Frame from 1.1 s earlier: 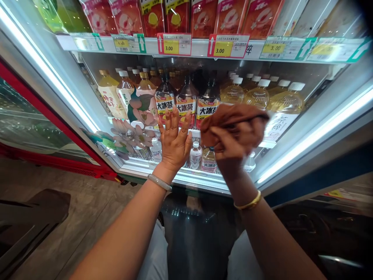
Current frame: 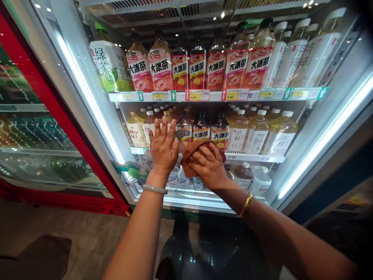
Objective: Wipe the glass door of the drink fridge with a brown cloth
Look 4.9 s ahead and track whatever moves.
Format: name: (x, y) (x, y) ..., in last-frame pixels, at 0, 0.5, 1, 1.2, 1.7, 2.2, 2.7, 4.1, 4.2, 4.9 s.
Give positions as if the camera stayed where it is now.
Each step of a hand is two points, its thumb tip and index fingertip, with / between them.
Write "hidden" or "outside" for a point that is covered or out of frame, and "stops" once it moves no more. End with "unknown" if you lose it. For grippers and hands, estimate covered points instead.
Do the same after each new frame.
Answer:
brown cloth: (198, 156) (184, 156) (181, 155) (184, 135) (181, 137) (177, 142) (169, 144) (136, 138) (138, 130) (134, 115)
left hand: (175, 140)/(173, 121) (164, 144)/(162, 126) (157, 144)/(154, 126) (156, 145)/(153, 128) (150, 149)/(148, 133) (146, 152)/(143, 137) (141, 155)/(136, 140) (114, 143)/(110, 128) (117, 142)/(112, 127) (131, 139)/(121, 123)
right hand: (195, 160)/(191, 159) (176, 162)/(173, 161) (173, 161)/(171, 159) (175, 149)/(172, 147) (173, 152)/(170, 149) (170, 157)/(167, 153) (161, 158)/(158, 156) (129, 154)/(130, 152) (129, 146)/(130, 145) (129, 134)/(131, 131)

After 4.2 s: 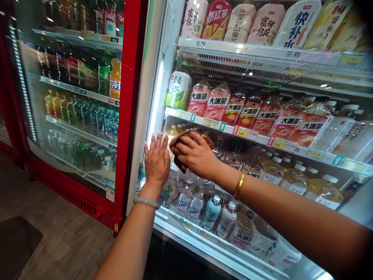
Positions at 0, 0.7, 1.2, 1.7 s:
brown cloth: (189, 146) (193, 133) (215, 141) (234, 144)
left hand: (167, 151)/(166, 135) (177, 152)/(175, 135) (192, 152)/(191, 134) (203, 153)/(204, 135)
right hand: (178, 158)/(176, 156) (184, 148)/(183, 145) (207, 150)/(197, 141) (220, 155)/(215, 147)

